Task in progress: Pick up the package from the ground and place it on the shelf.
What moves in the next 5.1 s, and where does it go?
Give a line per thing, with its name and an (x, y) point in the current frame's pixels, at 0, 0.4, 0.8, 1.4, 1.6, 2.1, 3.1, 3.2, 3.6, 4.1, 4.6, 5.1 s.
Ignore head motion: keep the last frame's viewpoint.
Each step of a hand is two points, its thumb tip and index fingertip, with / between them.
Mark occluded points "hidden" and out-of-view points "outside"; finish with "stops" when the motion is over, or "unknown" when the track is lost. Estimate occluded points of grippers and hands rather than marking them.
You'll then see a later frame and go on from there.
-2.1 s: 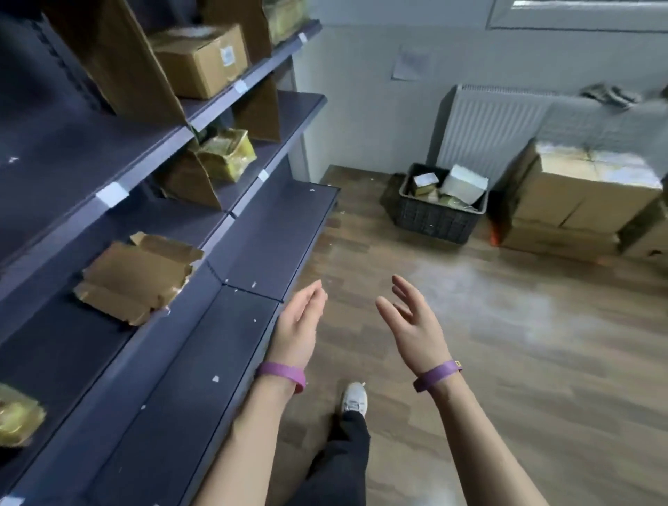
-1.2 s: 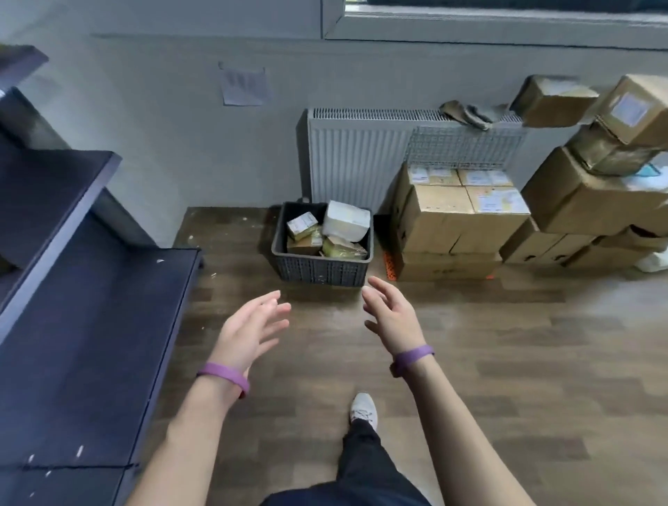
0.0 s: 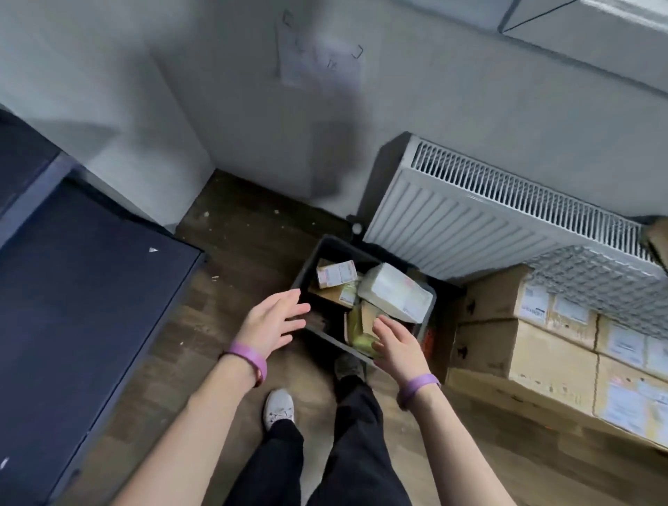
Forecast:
small taped cardboard box with white label: (336, 274) (336, 274) (336, 275) (337, 275) (322, 256) (162, 255) hidden hidden hidden hidden hidden hidden
left hand: (296, 292)/(305, 292) (329, 265)/(332, 269) (320, 268)/(316, 268) (317, 269)/(316, 258) (294, 249)/(293, 241) (43, 330)/(20, 298) unknown
right hand: (370, 319)/(370, 315) (361, 265)/(361, 267) (349, 262)/(353, 261) (352, 257)/(352, 255) (341, 235)/(340, 233) (197, 242)/(176, 203) unknown

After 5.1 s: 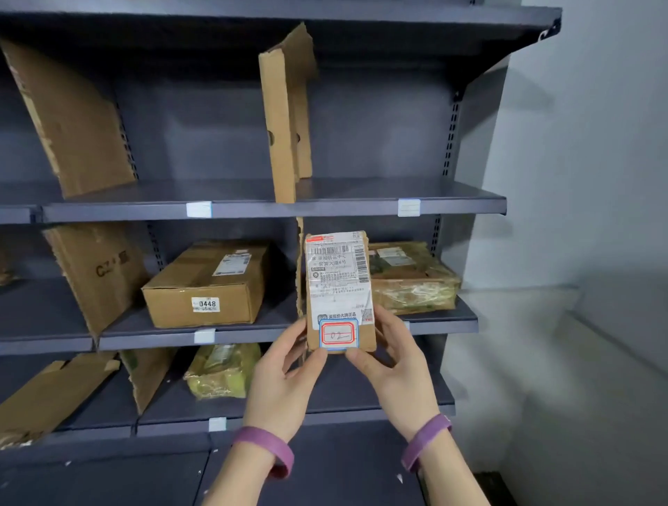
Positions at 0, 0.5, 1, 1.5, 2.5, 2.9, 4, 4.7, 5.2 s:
small taped cardboard box with white label: (339, 292) (386, 251) (353, 261) (241, 273) (138, 164) (174, 164) (186, 167) stops
left hand: (324, 351)/(321, 316) (385, 287)/(384, 258) (354, 298)/(349, 270) (223, 317)/(216, 288) (89, 194)/(77, 166) (129, 159)/(125, 142) (150, 245)/(152, 226) (386, 475)/(401, 444) outside
right hand: (346, 352)/(363, 306) (400, 291)/(410, 256) (368, 307)/(378, 269) (241, 325)/(253, 283) (119, 190)/(128, 158) (155, 154)/(170, 139) (187, 241)/(194, 215) (403, 487)/(439, 457) outside

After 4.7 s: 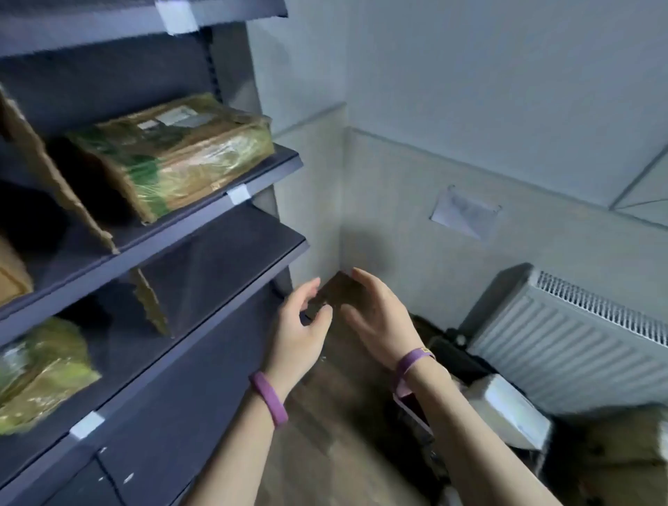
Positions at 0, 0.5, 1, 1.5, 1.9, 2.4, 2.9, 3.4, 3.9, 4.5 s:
white foam box: (509, 413) (509, 413) (509, 413) (517, 420) (512, 416) (519, 378) (464, 282) (316, 251) (176, 203) outside
left hand: (326, 308)/(325, 279) (576, 325)/(568, 306) (568, 389)/(561, 378) (513, 406)/(504, 386) (504, 407)/(498, 381) (518, 380)/(496, 347) (463, 305)/(425, 267) (315, 317)/(213, 263) (148, 328)/outside outside
right hand: (342, 306)/(353, 268) (577, 337)/(581, 317) (590, 410)/(592, 400) (542, 441)/(551, 436) (536, 436)/(554, 434) (547, 395)/(558, 377) (515, 299)/(521, 256) (387, 268)/(395, 202) (293, 234)/(313, 108) outside

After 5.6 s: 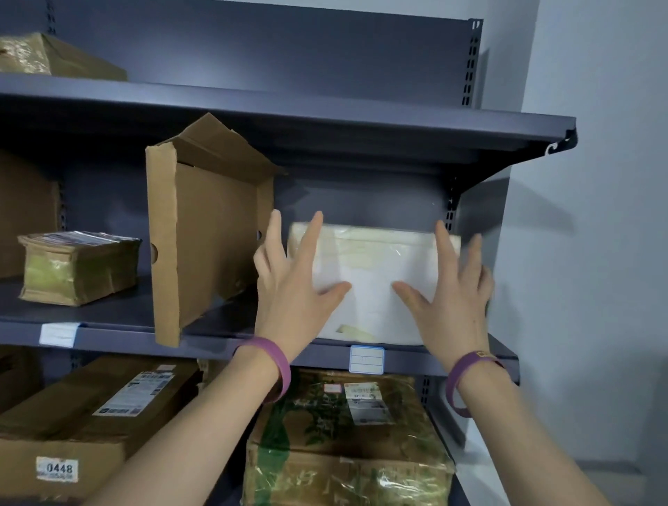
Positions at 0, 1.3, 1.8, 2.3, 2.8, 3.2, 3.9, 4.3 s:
white foam box: (373, 283) (356, 277) stops
left hand: (347, 278)/(318, 212) (338, 368)/(335, 320) outside outside unknown
right hand: (400, 279)/(442, 224) (382, 353)/(385, 306) outside outside unknown

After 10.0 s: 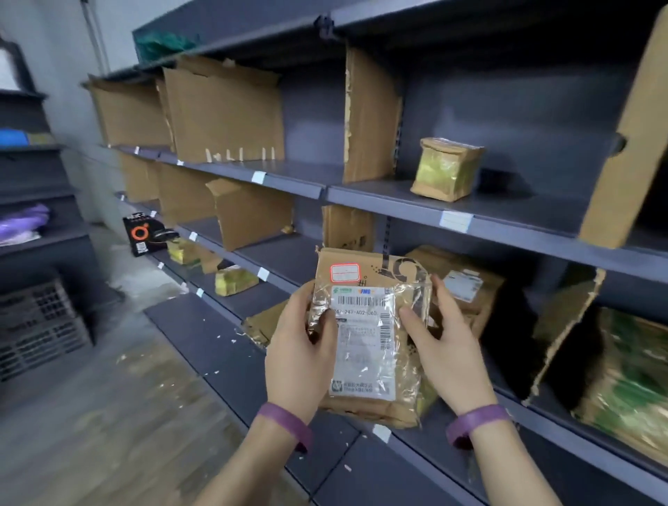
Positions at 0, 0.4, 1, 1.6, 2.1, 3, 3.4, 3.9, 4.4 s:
flat printed cardboard parcel with yellow tape: (368, 336) (220, 288) (202, 233) (183, 199) (97, 193) (140, 185) (128, 173) hidden hidden
left hand: (330, 314)/(330, 284) (191, 273)/(182, 250) (183, 223)/(180, 207) (172, 188)/(170, 173) (94, 185)/(89, 171) (136, 178)/(136, 169) (124, 167)/(123, 157) unknown
right hand: (404, 307)/(434, 268) (252, 268)/(278, 235) (221, 218)/(239, 196) (204, 191)/(215, 171) (104, 184)/(134, 173) (147, 178)/(170, 168) (134, 167)/(154, 157) unknown

